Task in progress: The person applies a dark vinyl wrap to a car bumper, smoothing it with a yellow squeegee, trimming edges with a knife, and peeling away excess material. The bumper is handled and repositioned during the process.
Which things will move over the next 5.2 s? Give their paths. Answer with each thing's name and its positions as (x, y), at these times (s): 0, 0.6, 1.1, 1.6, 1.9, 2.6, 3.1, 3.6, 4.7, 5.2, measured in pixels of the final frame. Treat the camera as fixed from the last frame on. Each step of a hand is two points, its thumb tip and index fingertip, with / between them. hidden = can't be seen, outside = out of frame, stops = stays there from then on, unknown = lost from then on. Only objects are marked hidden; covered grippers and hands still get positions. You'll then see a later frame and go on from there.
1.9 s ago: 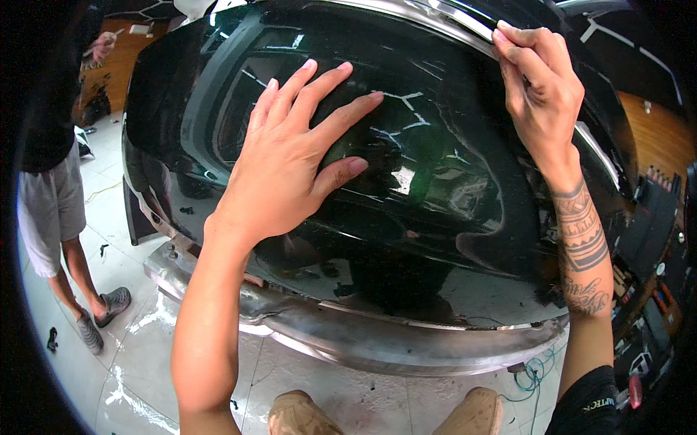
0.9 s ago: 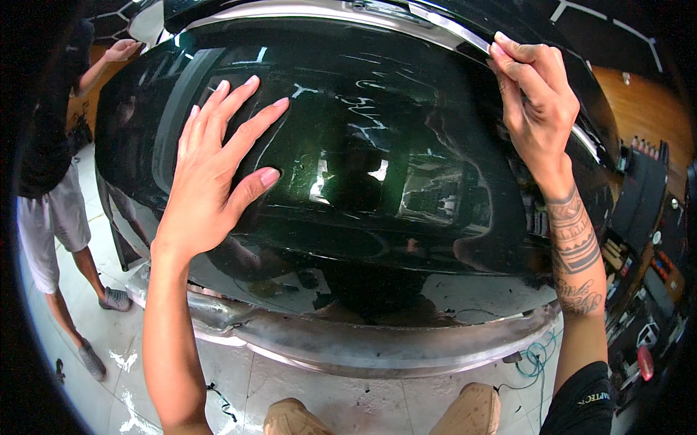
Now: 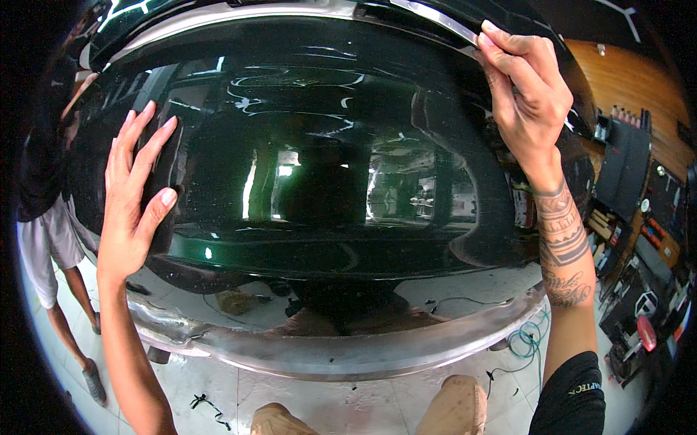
silver snap-off utility knife: (446, 22) (496, 50) (525, 73) (545, 91) (552, 99) (562, 113) (567, 121) (574, 130) (577, 140) (575, 139)
right hand: (481, 53)/(481, 37) (520, 79)/(525, 68) (542, 96)/(547, 89) (556, 112)/(562, 103) (562, 121)/(569, 113) (571, 134)/(578, 126) (574, 140)/(581, 133) (577, 146)/(585, 143) (582, 155)/(587, 151) (580, 153)/(585, 149)

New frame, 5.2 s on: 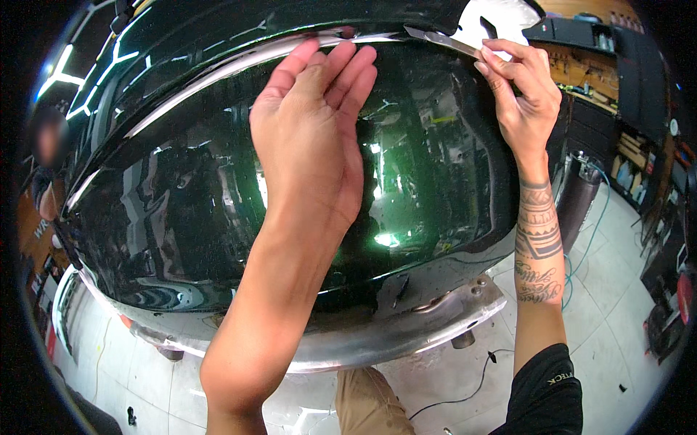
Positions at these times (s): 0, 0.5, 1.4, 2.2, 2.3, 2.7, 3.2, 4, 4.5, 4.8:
silver snap-off utility knife: (452, 45) (452, 44) (453, 47) (452, 44) (448, 44) (458, 47) (475, 51) stops
long dark vinyl offcut strip: (343, 33) (345, 31) (344, 37) (347, 39) (344, 37) (339, 39) (333, 41) (350, 46) (371, 50) (378, 47)
left hand: (318, 53)/(318, 44) (342, 60)/(337, 46) (354, 60)/(343, 49) (349, 54)/(344, 47) (346, 51)/(345, 46) (337, 40)/(350, 43) (340, 38)/(355, 47) (356, 51)/(348, 51) (367, 52)/(367, 58) (372, 44)/(370, 56)
right hand: (478, 65)/(481, 53) (479, 66)/(482, 54) (483, 68)/(483, 56) (478, 65)/(482, 57) (477, 64)/(479, 58) (480, 62)/(482, 54) (492, 58)/(491, 47) (484, 59)/(487, 52) stops

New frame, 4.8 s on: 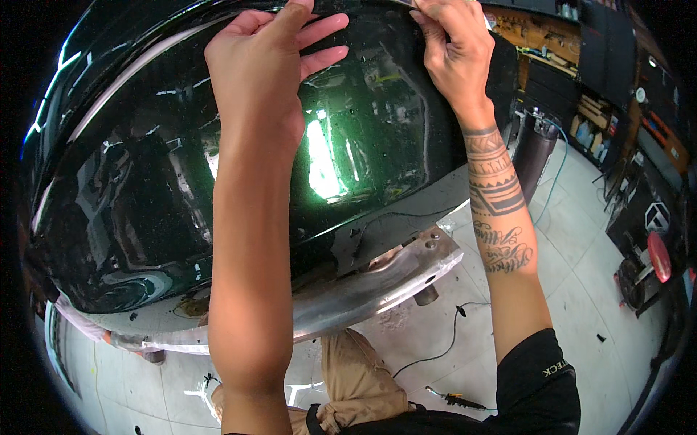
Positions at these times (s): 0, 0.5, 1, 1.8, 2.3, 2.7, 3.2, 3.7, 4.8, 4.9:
silver snap-off utility knife: (405, 3) (390, 8) (360, 23) (354, 32) (428, 17) (397, 2) (390, 0) outside (152, 351) (142, 344)
long dark vinyl offcut strip: (300, 4) (308, 6) (306, 4) (305, 6) (307, 5) (321, 4) (318, 6) (298, 17) (148, 256) (148, 266)
left hand: (293, 3)/(292, 15) (308, 4)/(302, 19) (301, 5)/(296, 21) (295, 9)/(285, 28) (305, 6)/(294, 23) (320, 4)/(319, 17) (305, 13)/(319, 17) (293, 41)/(308, 52) (97, 217)/(102, 222) (101, 234)/(105, 238)
right hand: (421, 13)/(424, 4) (420, 31)/(420, 20) (363, 64)/(378, 73) (360, 62)/(366, 82) (444, 48)/(422, 76) outside/(377, 0) (344, 2)/(353, 20) outside/(337, 10) (156, 355)/(160, 335) (147, 356)/(152, 331)

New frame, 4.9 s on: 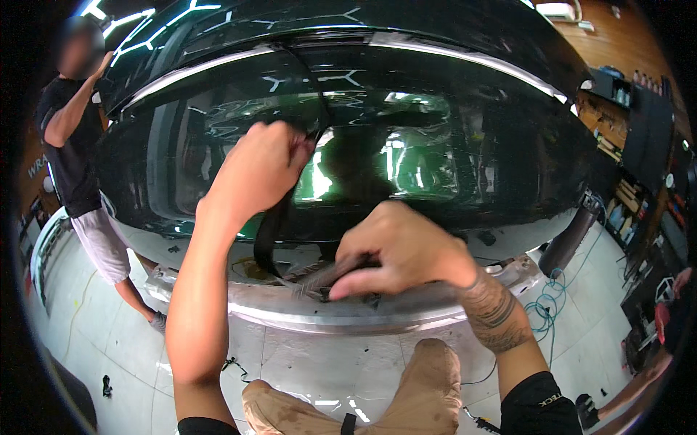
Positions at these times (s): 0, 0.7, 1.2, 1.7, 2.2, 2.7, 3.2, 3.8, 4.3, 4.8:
silver snap-off utility knife: (329, 276) (272, 89) (260, 125) (264, 127) (262, 127) (259, 133) (247, 142) (247, 146) (235, 147) (202, 230)
long dark vinyl offcut strip: (278, 212) (218, 277) (257, 172) (233, 180) (228, 198) (206, 225) (253, 359) stops
left hand: (305, 142)/(294, 150) (152, 267)/(134, 262) (156, 144)/(154, 156) (125, 102)/(112, 110) (131, 102)/(132, 107) (89, 214)/(92, 221) (134, 88)/(131, 69) (163, 75)/(144, 49) (95, 132)/(88, 88) (227, 340)/(216, 317)
right hand: (342, 290)/(351, 263) (296, 106)/(286, 94) (279, 130)/(270, 119) (278, 128)/(269, 119) (278, 129)/(269, 117) (280, 136)/(268, 123) (269, 143)/(261, 126) (272, 146)/(262, 126) (265, 140)/(256, 124) (263, 249)/(236, 231)

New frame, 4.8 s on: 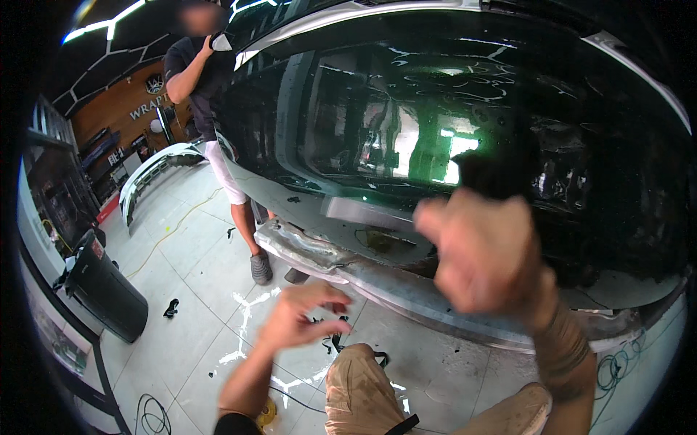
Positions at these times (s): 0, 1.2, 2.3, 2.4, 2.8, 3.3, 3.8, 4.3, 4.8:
left hand: (347, 331)/(342, 303) (591, 243)/(593, 203) unknown
right hand: (446, 253)/(422, 227) outside (446, 392)/(451, 382) (444, 393)/(449, 381) (443, 389)/(448, 376) (447, 387)/(451, 378) (457, 384)/(461, 377) (459, 388)/(464, 380) (509, 425)/(499, 407)

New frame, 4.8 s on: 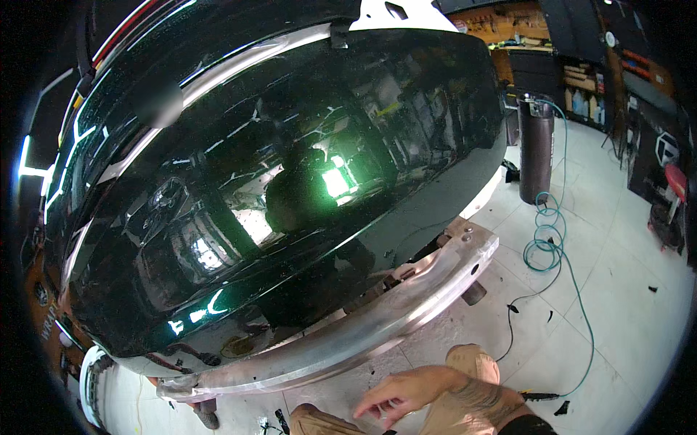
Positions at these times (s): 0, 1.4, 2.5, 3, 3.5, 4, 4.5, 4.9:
silver snap-off utility knife: hidden (357, 66) (302, 56) (413, 60) (413, 55) (385, 8) (353, 12) (350, 12)
small dark vinyl scrap: (339, 36) (339, 36) (339, 36) (339, 36) (345, 27) stops
left hand: (274, 434)/(274, 429) (301, 27)/outside (303, 53)/(296, 42) (314, 51)/(296, 48) (349, 30)/(356, 46) (343, 31)/(355, 40) (349, 31)/(367, 44) (353, 29)/(364, 39)
right hand: (384, 430)/(360, 421) (347, 115)/(340, 104) (269, 90)/(286, 71) (416, 95)/(403, 87) (420, 85)/(408, 78) (420, 5)/(423, 1) outside outside

